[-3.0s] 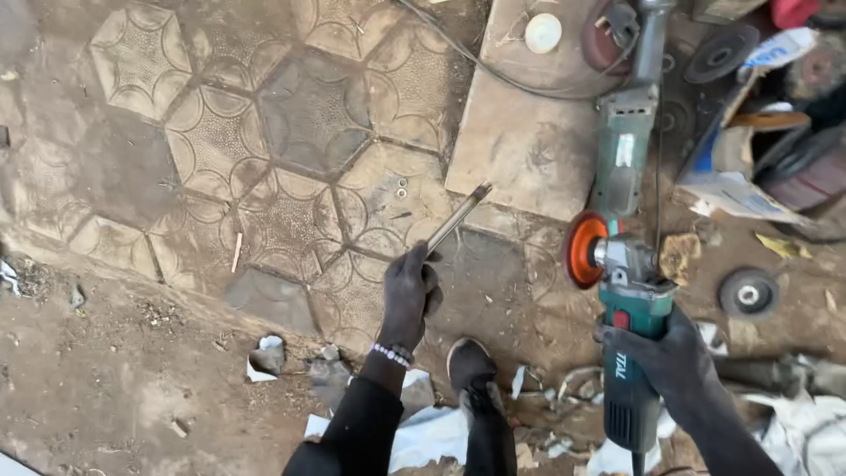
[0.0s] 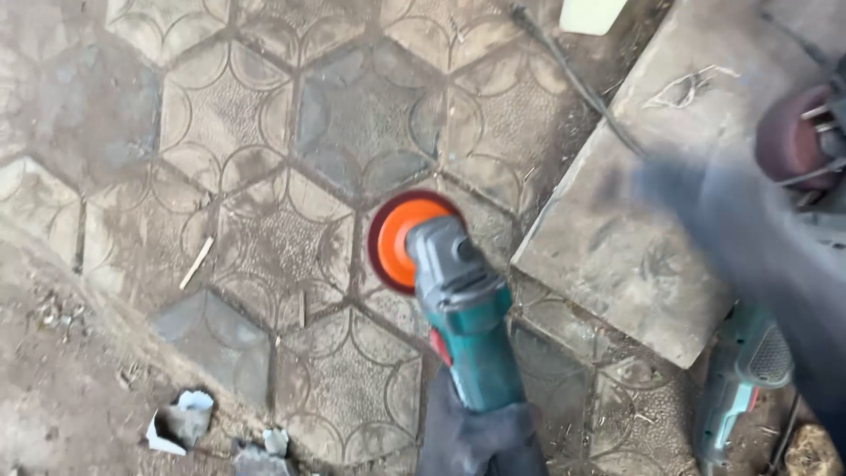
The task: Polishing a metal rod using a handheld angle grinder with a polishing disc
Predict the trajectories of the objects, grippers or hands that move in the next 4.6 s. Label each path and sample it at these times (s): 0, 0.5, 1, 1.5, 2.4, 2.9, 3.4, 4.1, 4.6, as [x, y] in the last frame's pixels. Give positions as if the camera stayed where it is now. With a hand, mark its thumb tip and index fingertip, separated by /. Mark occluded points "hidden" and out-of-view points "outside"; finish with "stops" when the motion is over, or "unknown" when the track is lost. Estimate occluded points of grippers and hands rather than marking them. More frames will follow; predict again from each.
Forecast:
teal angle grinder with orange disc: [465, 315] [678, 325] [791, 356] [715, 333] [660, 292] [652, 292] [640, 313] [641, 312] [661, 296]
metal rod: hidden hidden [582, 287] [560, 287] [542, 288] [547, 294] [547, 297] [552, 301] [567, 304]
left hand: [507, 474]/[491, 386] [686, 454]/[649, 360] [535, 288]/[522, 297] [500, 293]/[505, 317] [488, 291]/[489, 308] [498, 290]/[492, 309] [498, 292]/[499, 318] [496, 291]/[497, 312] [515, 298]/[512, 315]
right hand: [608, 148]/[620, 139] [638, 372]/[634, 295] [753, 377]/[761, 330] [664, 356]/[692, 341] [624, 312]/[681, 296] [619, 314]/[678, 290] [603, 329]/[666, 295] [619, 318]/[685, 284] [630, 310]/[696, 293]

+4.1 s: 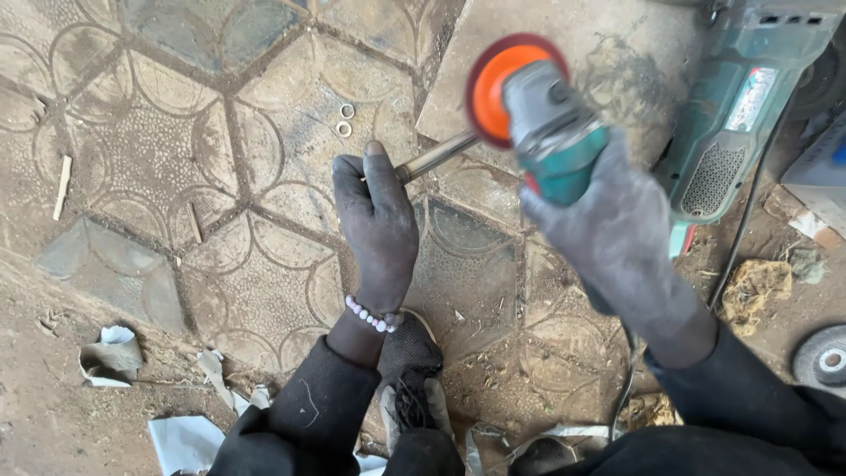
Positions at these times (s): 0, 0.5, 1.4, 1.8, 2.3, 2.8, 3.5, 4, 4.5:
teal angle grinder with orange disc: [562, 156] [589, 137] [546, 190] [598, 129] [591, 133] [580, 137] [585, 140] [595, 147] [599, 127]
metal rod: [444, 152] [454, 149] [434, 159] [458, 150] [448, 152] [450, 155] [457, 150] stops
left hand: [370, 148]/[382, 177] [385, 149]/[392, 175] [384, 145]/[391, 168] [391, 150]/[394, 181] [385, 140]/[383, 191] [387, 139]/[385, 193] [390, 133]/[385, 192] stops
right hand: [538, 169]/[611, 110] [555, 161]/[629, 124] [520, 189]/[600, 120] [559, 159]/[630, 132] [560, 161]/[623, 116] [544, 175]/[623, 118] [546, 171]/[620, 139] [552, 178]/[625, 152] [563, 168]/[629, 121]

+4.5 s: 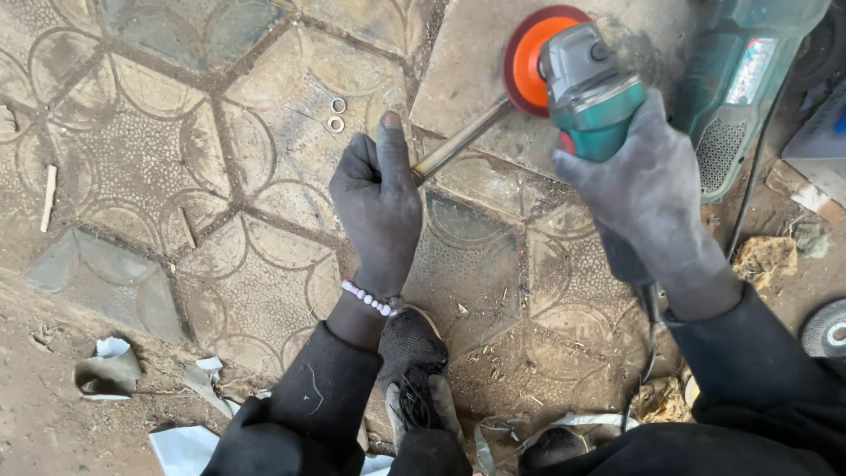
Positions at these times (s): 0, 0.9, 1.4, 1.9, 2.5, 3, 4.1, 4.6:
teal angle grinder with orange disc: [598, 114] [570, 153] [595, 120] [603, 116] [584, 126] stops
metal rod: [460, 140] [450, 156] [459, 146] [465, 140] [460, 150] [464, 148] [454, 147] [456, 148]
left hand: [386, 121]/[385, 187] [375, 114]/[384, 189] [383, 120]/[380, 188] [400, 126]/[383, 185] [405, 132]/[392, 188] [410, 131]/[388, 187] [393, 110]/[396, 177] [395, 114]/[385, 182]
right hand: [562, 157]/[627, 107] [548, 172]/[615, 121] [558, 157]/[625, 121] [561, 158]/[637, 115] [552, 160]/[626, 108] [554, 159]/[627, 116] [557, 173]/[627, 107] [552, 166]/[622, 119]

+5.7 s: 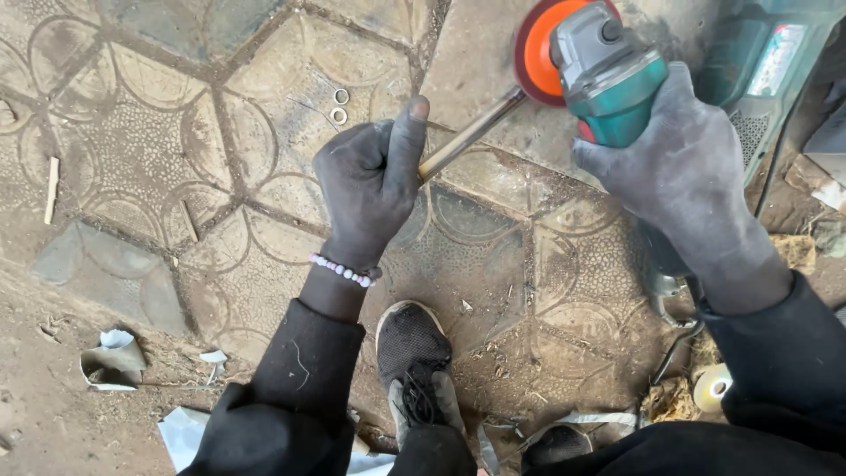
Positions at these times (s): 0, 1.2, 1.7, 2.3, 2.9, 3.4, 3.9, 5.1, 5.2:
teal angle grinder with orange disc: [616, 99] [601, 109] [663, 137] [648, 136] [596, 143] [614, 116] [546, 190] [593, 111] [609, 102]
metal rod: [468, 135] [472, 133] [448, 117] [465, 134] [456, 144] [468, 137] [430, 166] [473, 145] [478, 143]
left hand: [417, 110]/[397, 183] [433, 96]/[396, 176] [349, 81]/[310, 77] [318, 70]/[343, 112] [338, 67]/[350, 120] [340, 64]/[354, 125] [341, 63]/[357, 123] [373, 60]/[379, 139] [369, 63]/[375, 141]
right hand: [575, 139]/[654, 94] [565, 152]/[645, 100] [591, 169]/[640, 127] [594, 169]/[660, 121] [564, 170]/[638, 122] [571, 154]/[650, 110] [523, 220]/[586, 165] [563, 148]/[638, 97] [567, 144]/[646, 94]

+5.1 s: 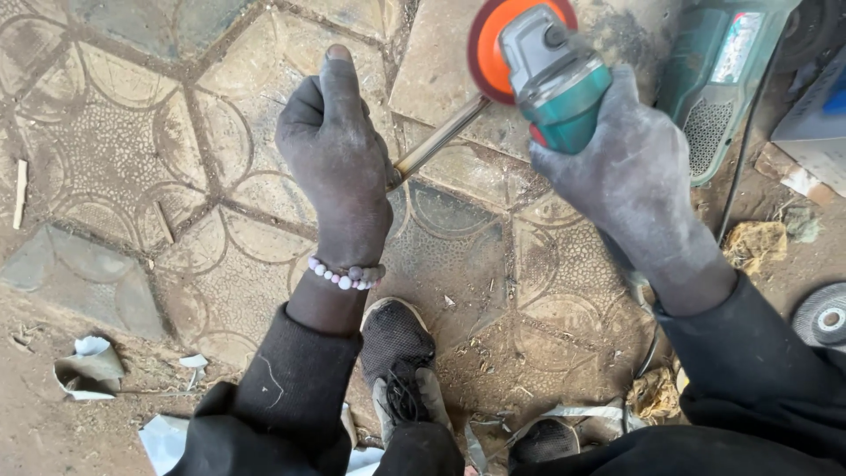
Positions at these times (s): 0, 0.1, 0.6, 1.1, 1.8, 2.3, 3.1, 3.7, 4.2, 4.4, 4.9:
teal angle grinder with orange disc: [564, 103] [580, 94] [553, 128] [576, 98] [574, 134] [540, 171] [579, 119] [564, 106] [567, 102] [565, 103] [582, 110]
metal rod: [442, 136] [446, 134] [434, 140] [440, 133] [427, 135] [410, 148] [434, 132] [439, 136] [448, 134] stops
left hand: [337, 52]/[346, 131] [333, 54]/[343, 133] [336, 48]/[343, 131] [345, 57]/[349, 137] [316, 58]/[329, 132] [314, 69]/[330, 113] [353, 72]/[362, 141] [366, 79]/[364, 151] [381, 75]/[378, 148] [382, 74]/[382, 148] [374, 73]/[381, 143]
right hand: [536, 140]/[607, 88] [541, 136]/[615, 85] [526, 169]/[597, 114] [546, 143]/[613, 86] [546, 156]/[607, 118] [509, 194]/[578, 137] [550, 150]/[618, 97] [536, 145]/[605, 84] [539, 137]/[609, 94] [540, 140]/[611, 96] [546, 146]/[622, 102]

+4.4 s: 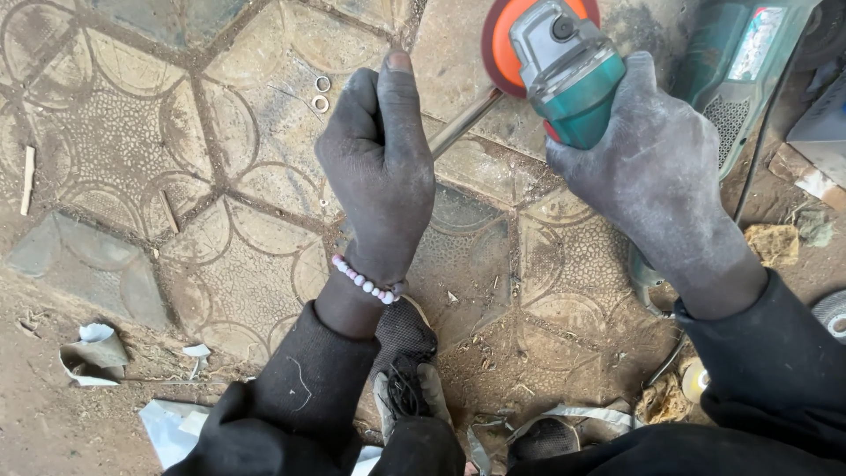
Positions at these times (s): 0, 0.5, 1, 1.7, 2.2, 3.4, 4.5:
teal angle grinder with orange disc: [578, 98] [594, 106] [586, 101] [580, 112] [588, 115] [557, 139] [581, 92]
metal rod: [459, 126] [455, 121] [465, 120] [461, 122] [454, 120] [435, 130] [464, 101]
left hand: [392, 63]/[390, 140] [384, 61]/[389, 134] [405, 55]/[399, 130] [409, 55]/[402, 129] [372, 39]/[369, 123] [386, 62]/[389, 129] [472, 148]/[443, 176]
right hand: [550, 135]/[625, 91] [557, 142]/[636, 98] [560, 144]/[635, 92] [558, 144]/[625, 77] [555, 150]/[626, 105] [532, 172]/[599, 105] [554, 139]/[629, 83]

